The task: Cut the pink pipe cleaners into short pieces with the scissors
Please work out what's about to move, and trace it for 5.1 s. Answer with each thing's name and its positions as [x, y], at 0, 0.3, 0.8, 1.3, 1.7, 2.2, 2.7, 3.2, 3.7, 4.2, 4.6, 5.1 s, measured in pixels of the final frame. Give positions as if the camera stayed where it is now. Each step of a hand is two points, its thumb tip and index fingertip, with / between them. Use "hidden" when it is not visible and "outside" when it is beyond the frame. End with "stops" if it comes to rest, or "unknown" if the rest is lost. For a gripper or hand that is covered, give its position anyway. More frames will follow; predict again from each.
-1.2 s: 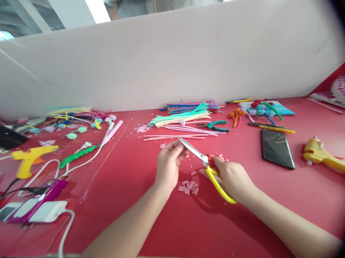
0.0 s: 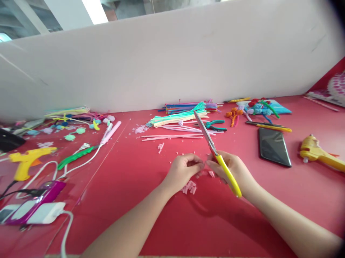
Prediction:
scissors with yellow and red handles: [215, 152] [213, 153] [214, 152] [221, 144] [219, 146] [215, 152] [213, 153] [215, 152] [211, 158] [211, 156] [212, 155] [211, 159]
short pink snippet: [205, 166] [205, 167] [171, 142] hidden hidden hidden hidden hidden hidden hidden hidden hidden
short pink snippet: hidden hidden hidden hidden hidden hidden hidden hidden hidden hidden [191, 173] [203, 168]
left hand: [203, 165]/[204, 169] [206, 169]/[207, 173] [172, 144]/[170, 152] [200, 166]/[191, 141] [188, 143]/[179, 126] [179, 143]/[178, 137] [173, 151]/[179, 144] [172, 151]/[178, 149] [173, 152]/[179, 151] [173, 148]/[177, 147] [191, 175]/[190, 175] [200, 171]/[202, 172]
right hand: [209, 162]/[210, 167] [210, 165]/[212, 170] [219, 158]/[224, 162] [225, 152]/[231, 157] [223, 154]/[230, 158] [217, 158]/[225, 161] [213, 161]/[222, 163] [216, 160]/[224, 161] [212, 165]/[221, 163] [213, 163]/[222, 161] [214, 162]/[224, 163] [210, 167]/[213, 172]

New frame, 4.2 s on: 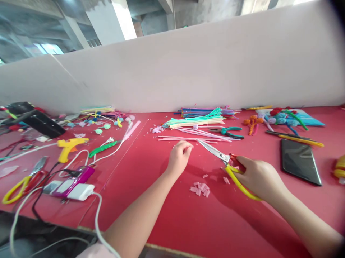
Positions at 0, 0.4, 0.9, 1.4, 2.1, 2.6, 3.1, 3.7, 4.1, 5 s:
scissors with yellow and red handles: [227, 161] [228, 160] [227, 164] [229, 166] [229, 168] [229, 166] [233, 157] [223, 162] [221, 164] [222, 165]
short pink snippet: hidden [206, 175] [219, 172] [220, 172] [221, 172] [221, 171] [204, 152] [197, 145] stops
left hand: [190, 149]/[194, 148] [206, 177]/[205, 177] [216, 174]/[218, 175] [220, 174]/[220, 174] [220, 177]/[223, 176] [221, 174]/[221, 175] [205, 153]/[205, 156] [198, 149]/[199, 148] stops
right hand: [230, 169]/[239, 168] [231, 168]/[241, 170] [226, 172]/[229, 177] [225, 174]/[227, 176] [225, 176]/[227, 178] [225, 175]/[227, 177] [232, 164]/[241, 167] [227, 171]/[230, 166] [224, 172]/[230, 169] [224, 172]/[231, 170]

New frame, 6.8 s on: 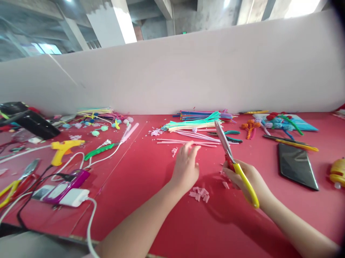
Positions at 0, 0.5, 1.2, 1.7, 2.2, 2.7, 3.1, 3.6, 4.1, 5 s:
scissors with yellow and red handles: [232, 161] [229, 164] [226, 161] [221, 169] [221, 169] [221, 169] [221, 169] [222, 163] [232, 161] [226, 165]
short pink snippet: [214, 166] [220, 173] [216, 165] [194, 148] [196, 148] [195, 148] [195, 148] [205, 154] [220, 172] [201, 151]
left hand: [201, 162]/[205, 154] [218, 176]/[219, 179] [213, 167]/[215, 169] [197, 153]/[198, 153] [198, 153]/[198, 153] [198, 152]/[199, 152] [197, 152]/[199, 151] [205, 156]/[206, 158] [223, 174]/[223, 179] [203, 156]/[203, 156]
right hand: [227, 171]/[227, 174] [223, 173]/[227, 178] [224, 173]/[229, 176] [223, 176]/[230, 175] [223, 176]/[232, 176] [223, 176]/[233, 176] [224, 176]/[233, 176] [222, 172]/[230, 178] [225, 170]/[226, 175] [224, 175]/[233, 175]

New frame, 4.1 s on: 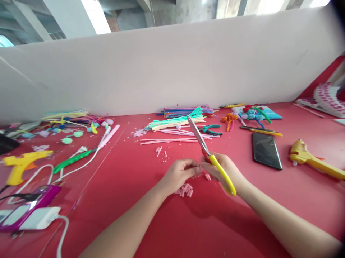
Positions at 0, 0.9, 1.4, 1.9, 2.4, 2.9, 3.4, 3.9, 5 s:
scissors with yellow and red handles: [210, 155] [206, 160] [202, 164] [203, 164] [202, 164] [203, 158] [214, 155] [212, 154] [198, 156]
short pink snippet: [199, 167] [180, 149] [176, 147] [175, 146] [175, 146] [179, 147] [198, 166] [200, 166] [197, 161]
left hand: [201, 169]/[202, 173] [182, 153]/[183, 153] [177, 151]/[177, 151] [177, 150]/[177, 149] [177, 150]/[177, 148] [179, 151]/[180, 149] [199, 166]/[199, 172] [198, 169]/[198, 166] [198, 162]/[199, 162]
right hand: [204, 165]/[205, 169] [205, 169]/[212, 168] [203, 171]/[210, 169] [203, 171]/[211, 170] [203, 170]/[212, 171] [204, 165]/[212, 166] [203, 164]/[202, 167] [204, 164]/[206, 169] [201, 166]/[205, 161]

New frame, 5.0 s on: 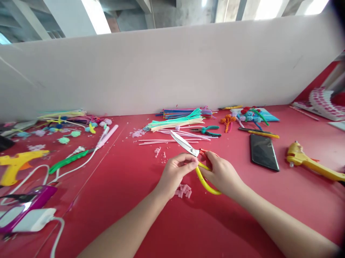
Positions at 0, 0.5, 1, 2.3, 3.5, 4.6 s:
scissors with yellow and red handles: [197, 157] [200, 161] [198, 166] [197, 167] [201, 158] [209, 151]
short pink snippet: [196, 161] [178, 149] [170, 145] [170, 144] [171, 146] hidden
left hand: [197, 163]/[198, 163] [177, 152]/[178, 150] [173, 149]/[173, 148] [172, 149]/[172, 146] [171, 150]/[172, 151] [183, 157]/[183, 161]
right hand: [200, 166]/[204, 162] [202, 170]/[207, 169] [201, 177]/[205, 173] [200, 178]/[204, 172] [203, 168]/[209, 160] [207, 163]/[208, 166]

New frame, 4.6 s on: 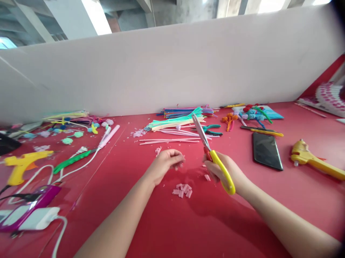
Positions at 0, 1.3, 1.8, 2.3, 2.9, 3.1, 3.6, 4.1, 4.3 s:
scissors with yellow and red handles: [210, 150] [209, 152] [206, 154] [200, 161] [204, 158] [204, 158] [201, 162] stops
short pink snippet: hidden hidden [185, 180] [197, 173] [199, 170] [197, 168] [175, 146] [172, 146] [171, 147]
left hand: [183, 157]/[183, 161] [188, 184]/[190, 184] [182, 183]/[184, 188] [198, 176]/[198, 166] [200, 174]/[201, 178] [198, 169]/[198, 173] [175, 150]/[177, 150] stops
right hand: [207, 163]/[208, 166] [215, 162]/[220, 165] [212, 164]/[218, 166] [201, 173]/[204, 176] [202, 170]/[207, 175] [203, 169]/[210, 173] [203, 172]/[210, 170] stops

